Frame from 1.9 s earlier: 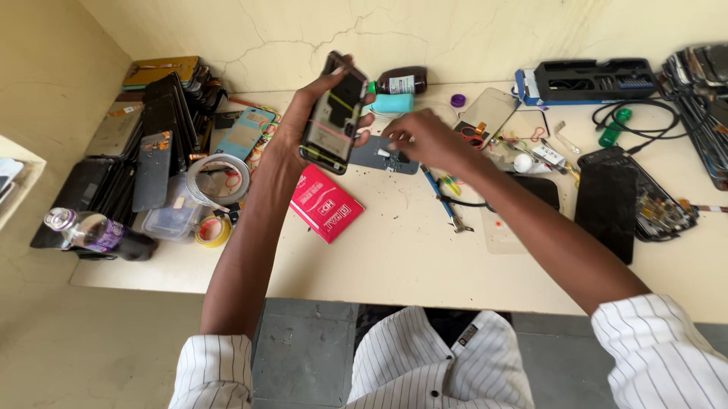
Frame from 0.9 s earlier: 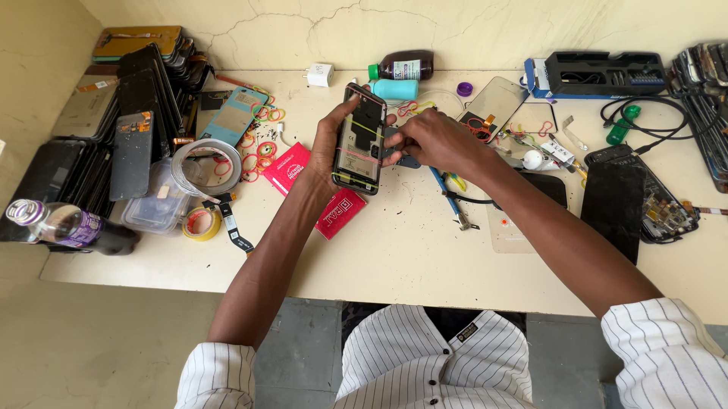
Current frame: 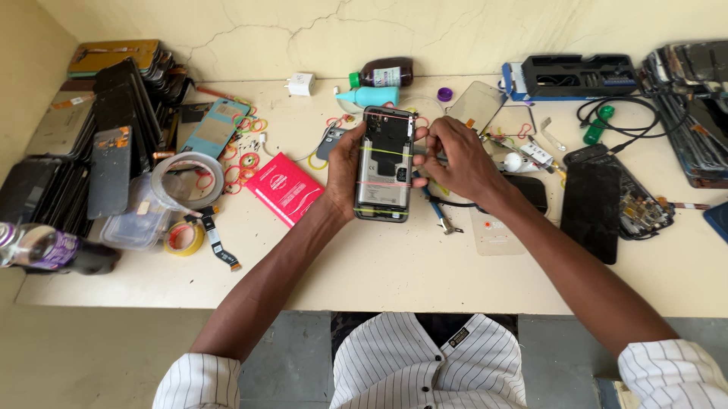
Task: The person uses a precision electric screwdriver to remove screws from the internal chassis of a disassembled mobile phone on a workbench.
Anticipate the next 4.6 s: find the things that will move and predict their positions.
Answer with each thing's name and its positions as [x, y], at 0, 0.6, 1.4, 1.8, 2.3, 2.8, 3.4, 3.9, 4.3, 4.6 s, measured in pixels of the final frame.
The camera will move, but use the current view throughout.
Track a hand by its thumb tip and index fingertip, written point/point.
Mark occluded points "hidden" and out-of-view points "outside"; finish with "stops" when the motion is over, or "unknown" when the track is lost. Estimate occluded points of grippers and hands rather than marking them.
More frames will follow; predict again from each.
opened phone with rubber bands: [384, 165] [398, 182] [399, 187] [400, 187] [401, 190] [399, 188] [387, 182] [392, 188] [394, 190] [397, 193]
grey electric screwdriver: [427, 150] [427, 150] [427, 150] [427, 150] [427, 150] [427, 150] [427, 150] [444, 148] [475, 108] [502, 85]
left hand: [363, 116]/[399, 104] [403, 153]/[413, 139] [410, 177]/[405, 148] [412, 183]/[406, 145] [412, 187]/[403, 135] [404, 174]/[401, 153] [389, 154]/[401, 145] [396, 160]/[413, 155] [397, 159]/[415, 157] [405, 165]/[418, 159]
right hand: [428, 153]/[435, 146] [446, 145]/[450, 144] [406, 164]/[412, 155] [406, 163]/[411, 156] [409, 164]/[407, 155] [421, 172]/[407, 161] [463, 162]/[456, 158] [454, 170]/[451, 149] [474, 119]/[477, 110] [504, 93]/[499, 93]

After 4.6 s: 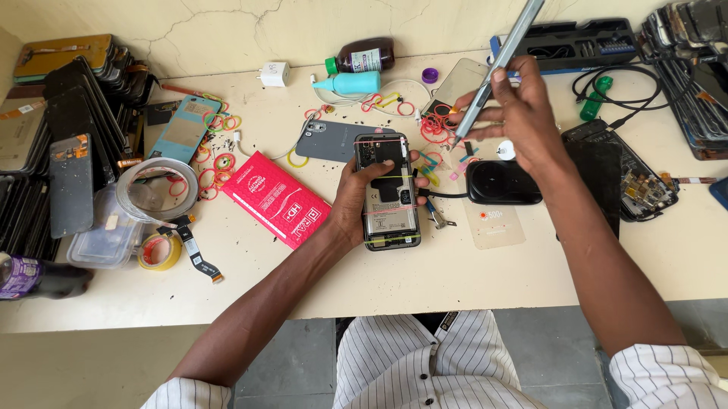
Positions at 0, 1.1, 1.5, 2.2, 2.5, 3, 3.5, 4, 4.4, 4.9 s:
grey electric screwdriver: [498, 68] [463, 98] [462, 81] [459, 112] [459, 113] [451, 122] [443, 126] [444, 123] stops
left hand: [394, 162]/[408, 153] [390, 164]/[400, 148] [396, 169]/[396, 156] [392, 162]/[388, 151] stops
right hand: [499, 73]/[493, 74] [460, 121]/[445, 89] [440, 111]/[439, 80] [415, 137]/[426, 120] [414, 137]/[424, 122] [408, 149]/[419, 132] [403, 150]/[412, 134] [405, 149]/[414, 133] stops

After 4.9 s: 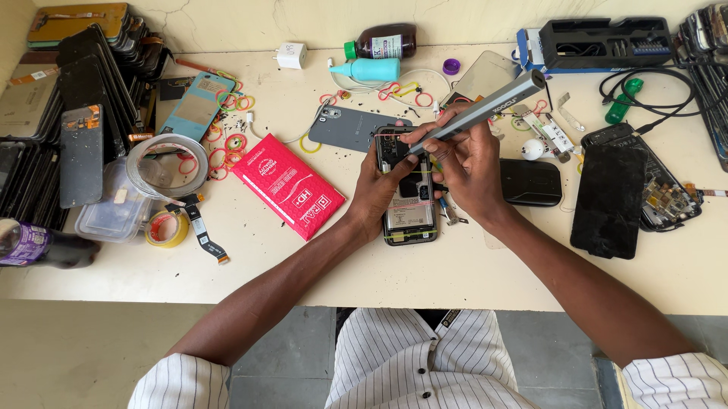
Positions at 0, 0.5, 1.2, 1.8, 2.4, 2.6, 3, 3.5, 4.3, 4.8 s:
opened phone with rubber bands: [406, 185] [406, 185] [405, 185] [344, 154] [350, 158] [350, 160] [350, 159] [405, 182] stops
grey electric screwdriver: [477, 112] [473, 117] [480, 112] [390, 107] [367, 118] [368, 120] [367, 115] [463, 101] [451, 126] [465, 117]
left hand: [415, 157]/[408, 140] [416, 157]/[409, 141] [413, 158]/[407, 140] [338, 124]/[323, 110] [342, 131]/[329, 127] [342, 132]/[331, 125] [344, 132]/[332, 123] [410, 157]/[426, 145] [417, 169]/[415, 138] [412, 161]/[415, 140]
right hand: [428, 139]/[444, 124] [425, 141]/[439, 125] [430, 139]/[440, 118] [399, 137]/[399, 128] [380, 141]/[379, 127] [386, 140]/[381, 127] [392, 128]/[392, 113] [438, 132]/[438, 129] [431, 150]/[432, 143] [429, 160]/[431, 144]

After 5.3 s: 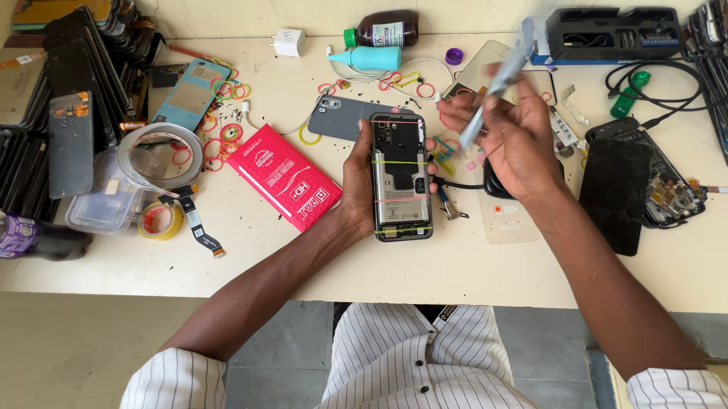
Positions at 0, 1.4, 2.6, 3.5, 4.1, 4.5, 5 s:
opened phone with rubber bands: [400, 177] [399, 176] [399, 176] [401, 178] [404, 182] [417, 198] [417, 199]
grey electric screwdriver: [497, 89] [514, 102] [505, 105] [504, 106] [515, 102] [504, 67] [368, 94]
left hand: [358, 117]/[422, 129] [359, 118]/[420, 126] [363, 116]/[419, 131] [365, 118]/[421, 134] [368, 120]/[432, 137] [397, 130]/[457, 145] [397, 133]/[454, 149]
right hand: [487, 97]/[485, 70] [464, 117]/[479, 105] [453, 126]/[470, 110] [453, 127]/[468, 112] [466, 124]/[478, 99] [481, 84]/[481, 70] [386, 116]/[396, 104]

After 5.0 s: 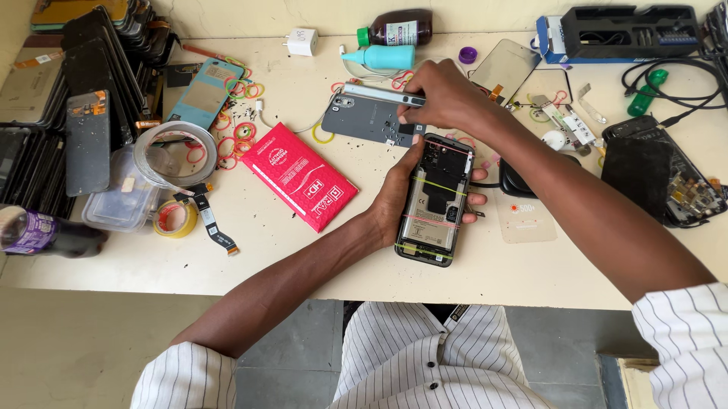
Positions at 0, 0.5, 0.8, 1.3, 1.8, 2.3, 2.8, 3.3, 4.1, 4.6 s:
grey electric screwdriver: [384, 95] [371, 104] [371, 107] [366, 112] [415, 76] [463, 126] [465, 122] [463, 122] [471, 110] [561, 76]
left hand: [415, 134]/[473, 150] [416, 137]/[471, 152] [418, 139]/[472, 153] [417, 138]/[471, 155] [410, 134]/[465, 145] [400, 125]/[454, 136] [406, 124]/[459, 137] [406, 126]/[461, 142] [413, 133]/[463, 151] [409, 133]/[458, 148]
right hand: [402, 117]/[412, 106] [391, 123]/[398, 104] [392, 125]/[400, 102] [390, 128]/[393, 103] [423, 104]/[432, 97] [460, 152]/[461, 140] [462, 148]/[462, 136] [465, 154]/[464, 138] [463, 153]/[469, 143] [519, 99]/[523, 85]

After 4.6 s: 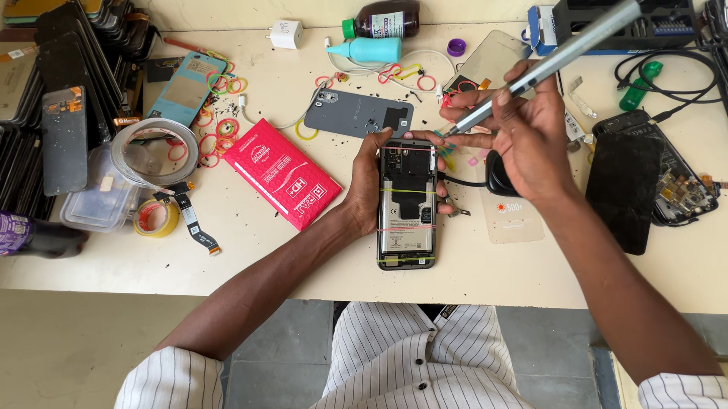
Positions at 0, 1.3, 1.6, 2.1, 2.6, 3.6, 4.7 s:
grey electric screwdriver: [544, 68] [523, 94] [521, 95] [521, 94] [548, 84] [522, 100] [521, 99]
right hand: [501, 92]/[506, 77] [463, 123]/[482, 105] [462, 124]/[481, 107] [461, 123]/[479, 107] [490, 106]/[504, 93] [462, 126]/[480, 110] [462, 125]/[481, 108]

